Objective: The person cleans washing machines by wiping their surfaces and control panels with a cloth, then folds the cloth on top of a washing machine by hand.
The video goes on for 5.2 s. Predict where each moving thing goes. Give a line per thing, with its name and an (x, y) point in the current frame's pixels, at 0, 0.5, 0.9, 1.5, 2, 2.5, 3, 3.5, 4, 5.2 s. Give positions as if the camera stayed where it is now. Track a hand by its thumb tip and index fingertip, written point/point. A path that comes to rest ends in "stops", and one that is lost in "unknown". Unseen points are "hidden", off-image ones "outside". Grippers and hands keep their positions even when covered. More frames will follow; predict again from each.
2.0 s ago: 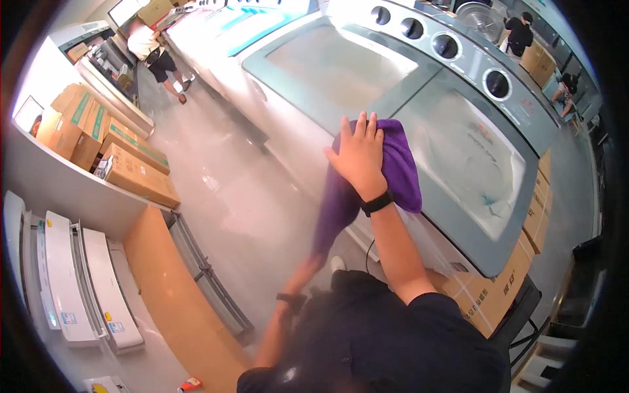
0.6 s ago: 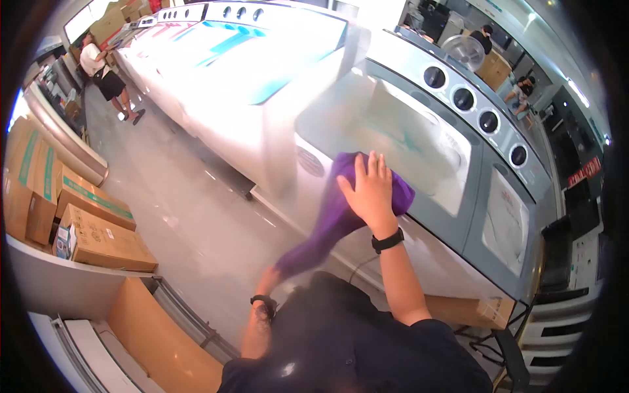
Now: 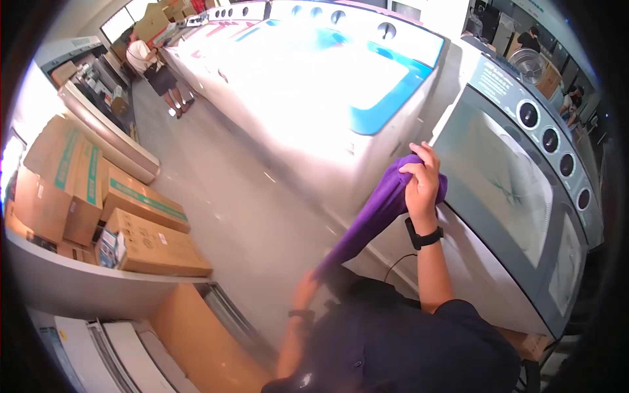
purple cloth: (378, 210) (332, 156) (337, 166) (291, 135) (260, 119) (241, 107) (224, 91) (224, 91) (219, 89) (194, 78)
left hand: (316, 278)/(318, 272) (292, 215)/(293, 218) (293, 218)/(295, 216) (257, 181)/(263, 178) (236, 173)/(240, 176) (225, 161)/(230, 161) (212, 137)/(215, 142) (216, 134)/(216, 140) (206, 123)/(211, 124) (184, 115)/(188, 117)
right hand: (413, 168)/(406, 169) (357, 111)/(361, 98) (340, 131)/(361, 107) (288, 104)/(301, 77) (259, 88)/(270, 66) (238, 77)/(242, 57) (231, 63)/(227, 51) (216, 64)/(218, 55) (215, 60)/(217, 54) (188, 59)/(190, 47)

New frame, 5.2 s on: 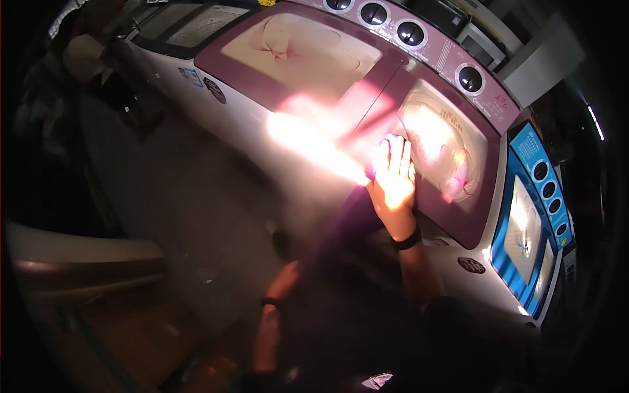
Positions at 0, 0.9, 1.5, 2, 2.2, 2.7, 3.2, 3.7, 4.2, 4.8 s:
purple cloth: (352, 214) (233, 143) (220, 131) (198, 123) (205, 120) (207, 122) (181, 54) (172, 50) (170, 43) (176, 46)
left hand: (303, 269)/(306, 266) (225, 199)/(227, 202) (195, 164)/(199, 167) (171, 165)/(176, 170) (177, 168)/(183, 174) (179, 160)/(187, 161) (171, 39)/(174, 37) (172, 53)/(179, 41) (170, 49)/(177, 36) (164, 50)/(175, 39)
right hand: (366, 178)/(387, 143) (235, 81)/(236, 63) (216, 87)/(224, 56) (189, 101)/(206, 63) (188, 103)/(208, 65) (190, 104)/(208, 65) (207, 84)/(208, 63) (180, 60)/(182, 51) (173, 58)/(174, 49) (185, 54)/(196, 46)

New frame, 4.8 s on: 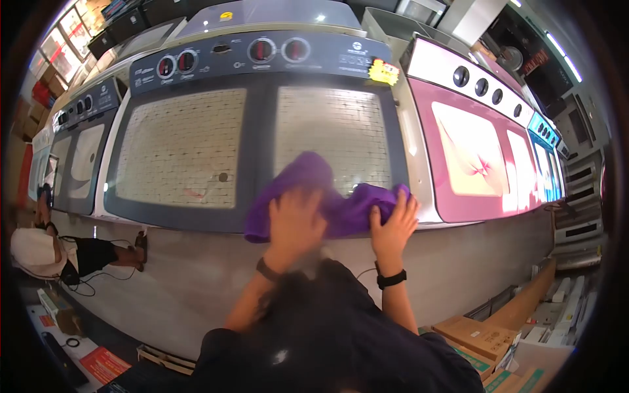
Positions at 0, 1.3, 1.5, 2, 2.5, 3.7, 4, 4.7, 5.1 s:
purple cloth: (326, 198) (313, 182) (311, 154) (306, 115) (306, 109) (285, 98) (282, 102) (282, 90) (275, 93)
left hand: (318, 218)/(318, 189) (293, 174)/(306, 144) (303, 138)/(316, 109) (297, 101)/(301, 78) (293, 86)/(296, 68) (261, 52)/(256, 46) (254, 58)/(252, 52) (253, 65)/(255, 55) (231, 96)/(236, 89)
right hand: (378, 208)/(399, 191) (345, 160)/(343, 153) (326, 130)/(327, 129) (316, 93)/(327, 86) (299, 74)/(301, 71) (278, 72)/(276, 53) (266, 70)/(268, 48) (260, 65)/(267, 47) (242, 88)/(248, 82)

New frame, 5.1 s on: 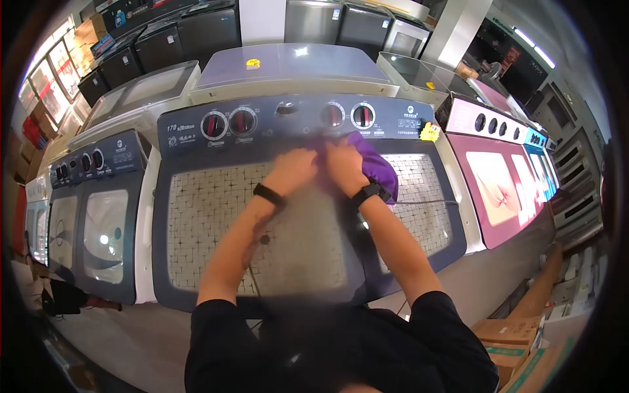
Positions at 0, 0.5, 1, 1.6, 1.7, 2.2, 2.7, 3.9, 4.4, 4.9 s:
purple cloth: (362, 165) (338, 181) (316, 207) (278, 232) (263, 217) (267, 139) (245, 145) (238, 161) (241, 162) (223, 152)
left hand: (312, 168)/(312, 158) (288, 167)/(288, 158) (291, 170)/(293, 157) (293, 168)/(296, 167) (287, 165)/(289, 160) (242, 150)/(239, 151) (209, 129)/(203, 132) (221, 129)/(217, 127) (229, 129)/(232, 124) (204, 132)/(203, 125)
right hand: (325, 159)/(328, 153) (295, 165)/(301, 161) (341, 238)/(348, 220) (260, 286)/(269, 274) (234, 263)/(248, 253) (269, 90)/(279, 69) (250, 108)/(253, 104) (241, 129)/(247, 114) (239, 131)/(245, 114) (241, 134)/(247, 125)

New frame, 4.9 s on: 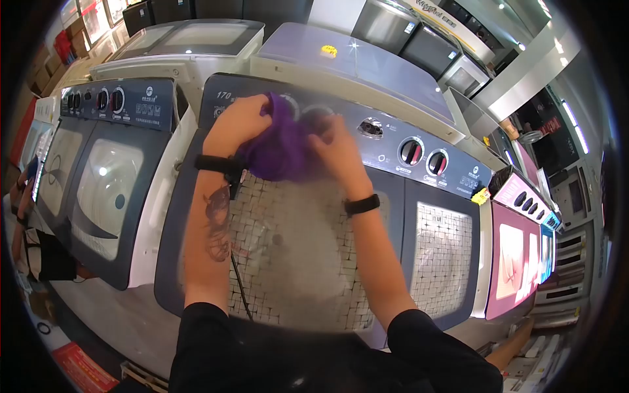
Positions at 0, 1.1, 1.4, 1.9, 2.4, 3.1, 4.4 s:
purple cloth: (283, 149) (345, 165) (339, 164) (328, 162) (331, 162) (342, 166) (344, 170)
left hand: (267, 117)/(267, 106) (307, 168)/(299, 159) (308, 168)/(299, 159) (307, 166)/(298, 158) (308, 165)/(301, 157) (322, 160)/(321, 146) (352, 144)/(357, 130)
right hand: (314, 136)/(322, 127) (395, 144)/(391, 145) (378, 155)/(372, 147) (360, 155)/(357, 131) (352, 159)/(356, 138) (370, 162)/(372, 150) (367, 148)/(372, 145)

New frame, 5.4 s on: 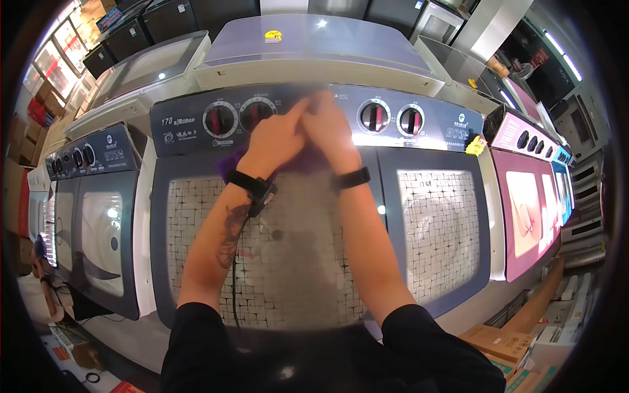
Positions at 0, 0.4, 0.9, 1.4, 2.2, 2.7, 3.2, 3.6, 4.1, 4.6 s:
purple cloth: (295, 157) (306, 152) (311, 151) (308, 151) (280, 158) (271, 158) (300, 166) (290, 296) (286, 339) (283, 305)
left hand: (303, 129)/(306, 100) (302, 128)/(309, 98) (303, 131)/(309, 100) (303, 130)/(309, 97) (305, 136)/(307, 99) (309, 147)/(315, 120) (295, 180)/(297, 157) (294, 288)/(281, 270) (267, 345)/(253, 329) (266, 308)/(236, 283)
right hand: (304, 108)/(317, 98) (337, 93)/(345, 85) (323, 97)/(343, 82) (321, 93)/(338, 79) (321, 96)/(335, 81) (320, 101)/(337, 79) (325, 169)/(319, 145) (318, 323)/(310, 295) (294, 358)/(312, 325) (294, 323)/(309, 299)

